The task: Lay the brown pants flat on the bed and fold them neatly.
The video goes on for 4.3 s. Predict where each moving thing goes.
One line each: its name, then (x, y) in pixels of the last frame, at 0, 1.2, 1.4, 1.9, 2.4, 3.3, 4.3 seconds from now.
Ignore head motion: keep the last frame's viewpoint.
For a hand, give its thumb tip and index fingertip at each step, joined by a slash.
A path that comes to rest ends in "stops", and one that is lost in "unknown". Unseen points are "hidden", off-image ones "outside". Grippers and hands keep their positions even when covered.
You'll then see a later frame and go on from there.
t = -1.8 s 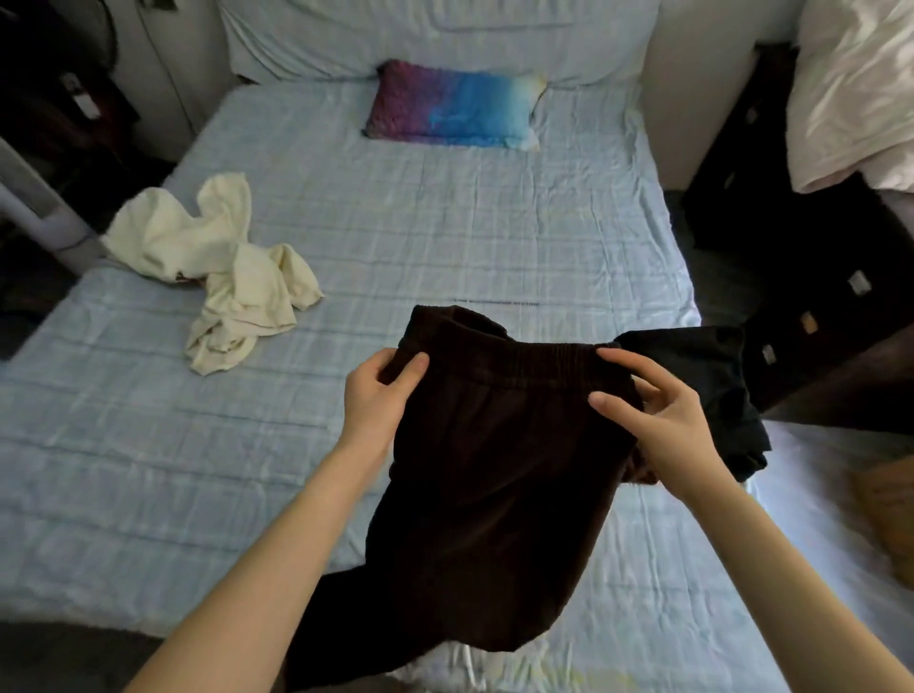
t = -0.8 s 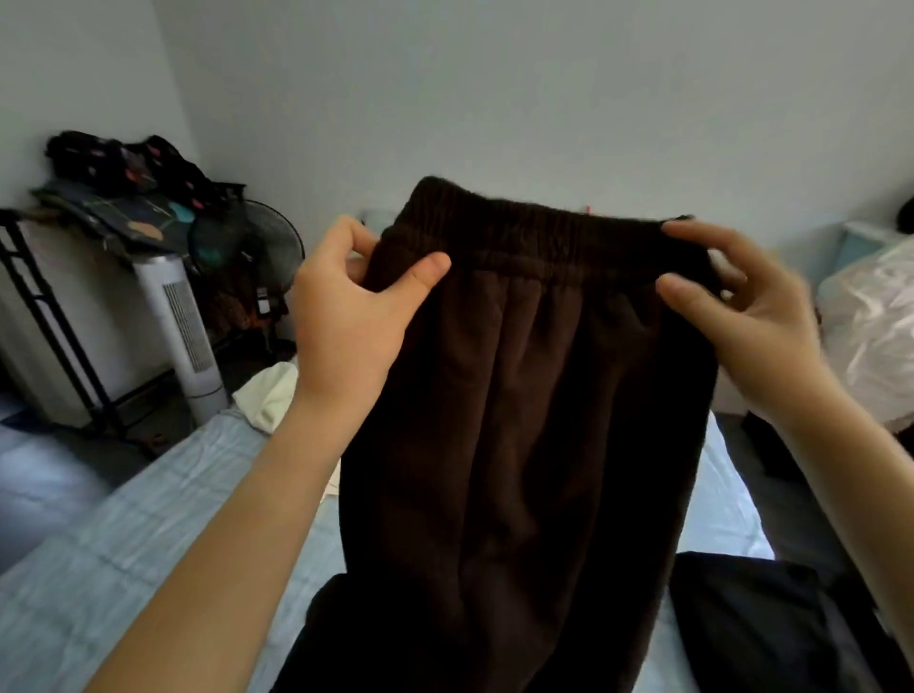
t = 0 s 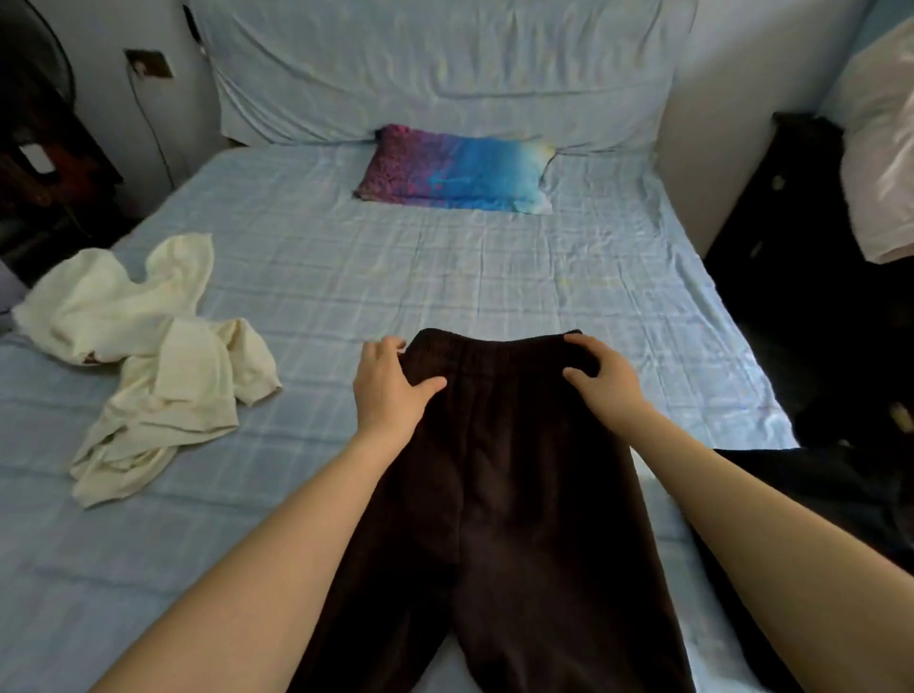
brown pants: (493, 543) (469, 631) (475, 634) (505, 679) (510, 674) (519, 682) (413, 649)
left hand: (444, 377)/(405, 349) outside outside outside outside outside outside
right hand: (568, 376)/(568, 340) outside outside outside outside outside outside

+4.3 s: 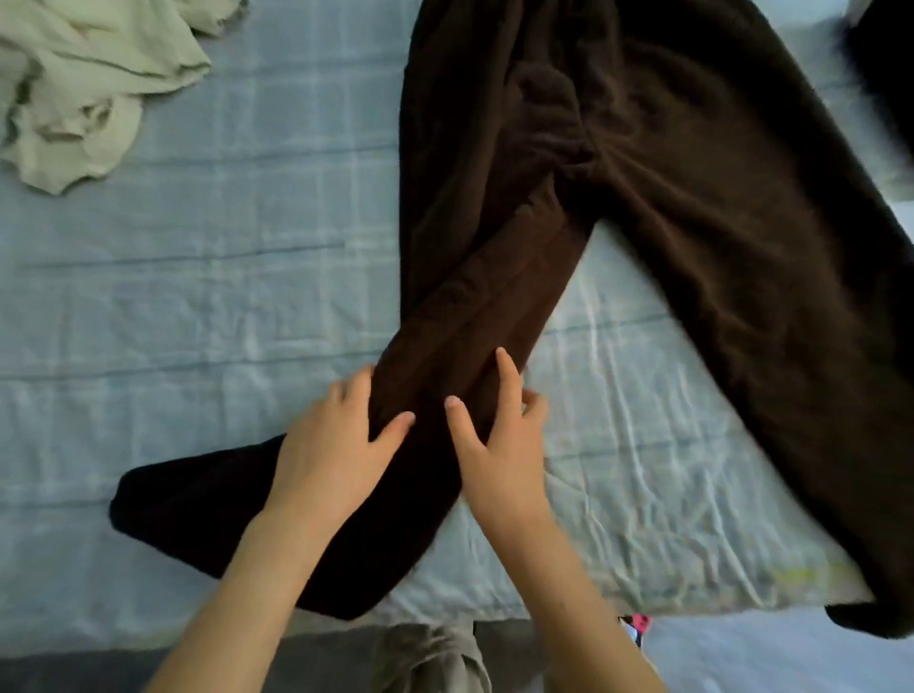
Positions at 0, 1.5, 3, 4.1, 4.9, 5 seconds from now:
brown pants: (593, 186) (570, 280) (497, 472) (587, 174) (604, 182) (597, 159)
left hand: (402, 412)/(365, 368) (466, 584)/(459, 474) outside (465, 267)/(430, 209) (456, 234)/(433, 187) (478, 234)/(464, 181)
right hand: (452, 397)/(496, 347) (606, 556)/(615, 479) outside (536, 276)/(572, 213) (545, 248)/(582, 196) (543, 240)/(571, 182)

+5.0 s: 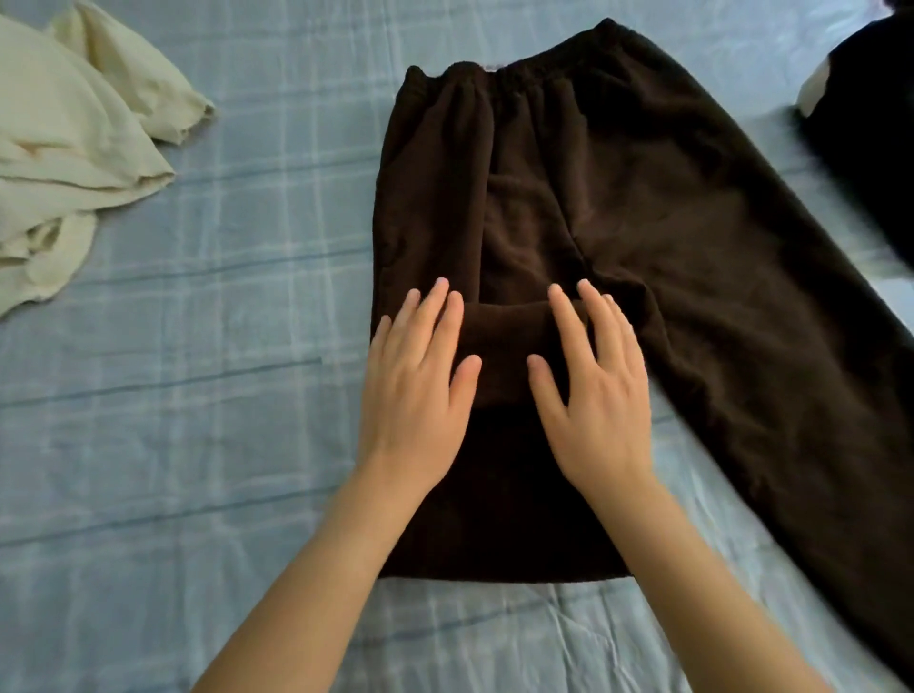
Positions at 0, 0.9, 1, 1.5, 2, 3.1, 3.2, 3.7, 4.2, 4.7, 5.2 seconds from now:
brown pants: (586, 264) (561, 272) (570, 267) (576, 270) (584, 283) (588, 275) (588, 275) (588, 275) (663, 319) (685, 285) (583, 282)
left hand: (469, 354)/(449, 298) (374, 284)/(353, 247) (472, 336)/(461, 281) (478, 396)/(464, 344) (450, 420)/(460, 369) (470, 406)/(458, 354) (470, 405)/(457, 351) (814, 557)/(784, 487) outside outside (768, 355)/(740, 291)
right hand: (539, 355)/(563, 294) (531, 384)/(545, 327) (527, 387)/(538, 329) (518, 406)/(526, 350) (523, 420)/(524, 356) (517, 415)/(522, 359) (516, 412)/(520, 356) outside outside outside (876, 336)/outside

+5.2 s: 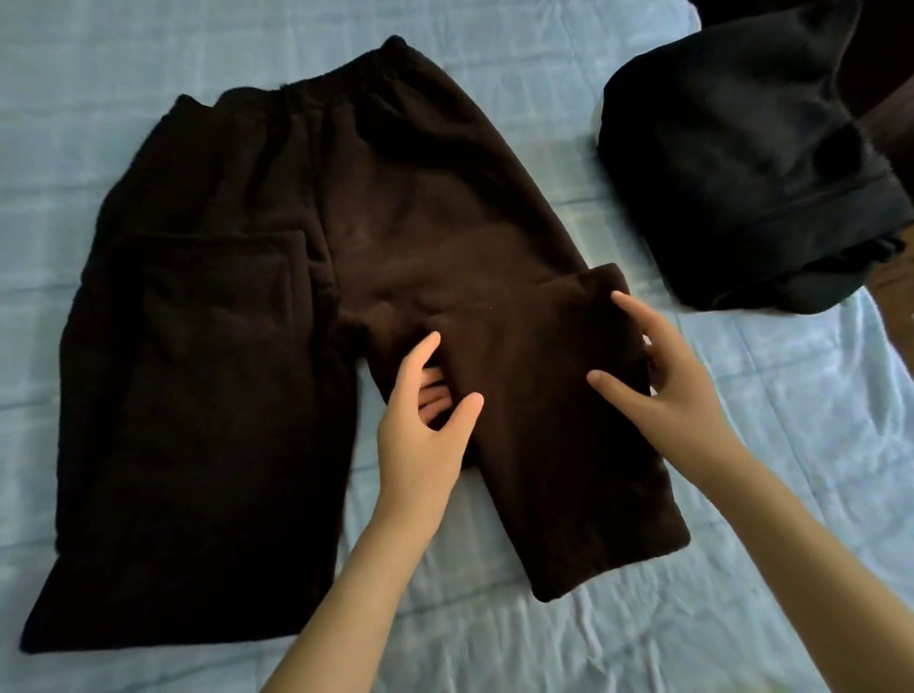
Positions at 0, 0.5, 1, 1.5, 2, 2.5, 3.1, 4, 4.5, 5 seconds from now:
brown pants: (350, 314) (355, 319) (333, 311) (342, 312) (353, 318) (364, 330) (355, 327) (381, 326) (297, 355) (191, 377)
left hand: (478, 399)/(442, 335) (532, 489)/(508, 431) (409, 210)/(369, 174) (433, 328)/(401, 292) (497, 489)/(473, 466) (516, 519)/(508, 514) (504, 402)/(470, 356) (550, 260)/(545, 209) (302, 255)/(292, 160) (94, 359)/(90, 293)
right hand: (591, 377)/(614, 297) (641, 453)/(655, 374) (492, 182)/(493, 114) (563, 278)/(561, 233) (632, 387)/(643, 384) (663, 418)/(677, 419) (558, 366)/(542, 319) (643, 413)/(623, 341) (419, 504)/(389, 385) (58, 606)/(26, 515)

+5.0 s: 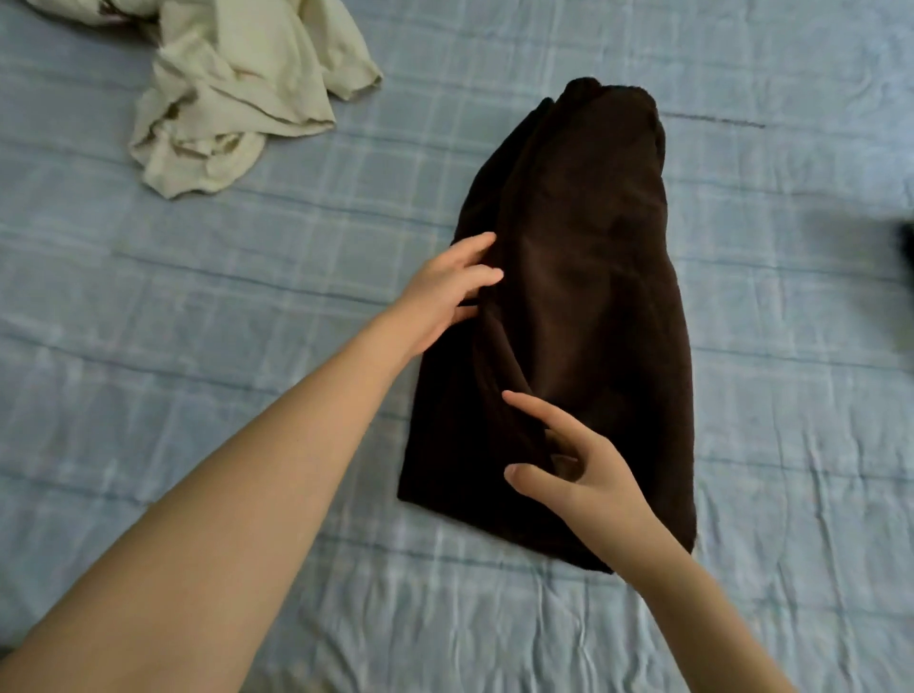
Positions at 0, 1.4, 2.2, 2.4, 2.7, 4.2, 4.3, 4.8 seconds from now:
brown pants: (564, 329) (552, 305) (564, 250) (561, 250) (592, 199) (566, 408) (561, 407) (559, 407)
left hand: (498, 290)/(497, 239) (556, 210)/(555, 175) (563, 128)/(536, 103) (564, 124)/(558, 94) (588, 83)/(586, 5) (542, 305)/(482, 190) (568, 276)/(510, 183) (536, 389)/(534, 361)
right hand: (505, 469)/(503, 393) (588, 220)/(600, 185) (603, 149)/(613, 112) (619, 139)/(622, 96) (683, 81)/(694, 35) (672, 299)/(655, 265) (665, 321)/(633, 285) (631, 412)/(610, 397)

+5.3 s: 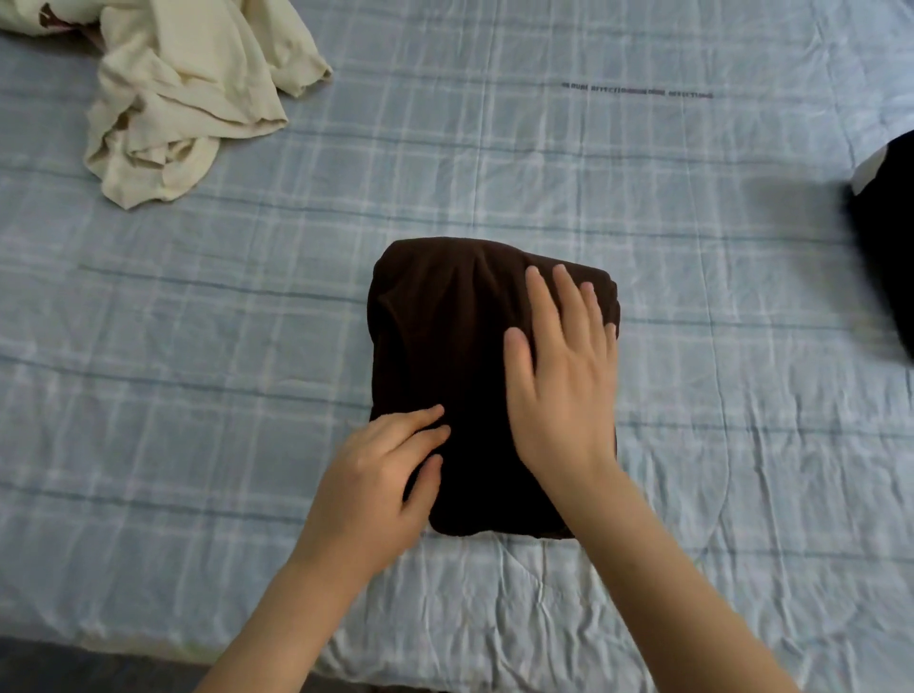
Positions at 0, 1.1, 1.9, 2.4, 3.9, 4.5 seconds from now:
brown pants: (490, 389) (485, 396) hidden hidden outside outside
left hand: (435, 443)/(444, 425) (448, 393)/(402, 333) unknown
right hand: (521, 330)/(537, 274) (527, 406)/(579, 351) unknown

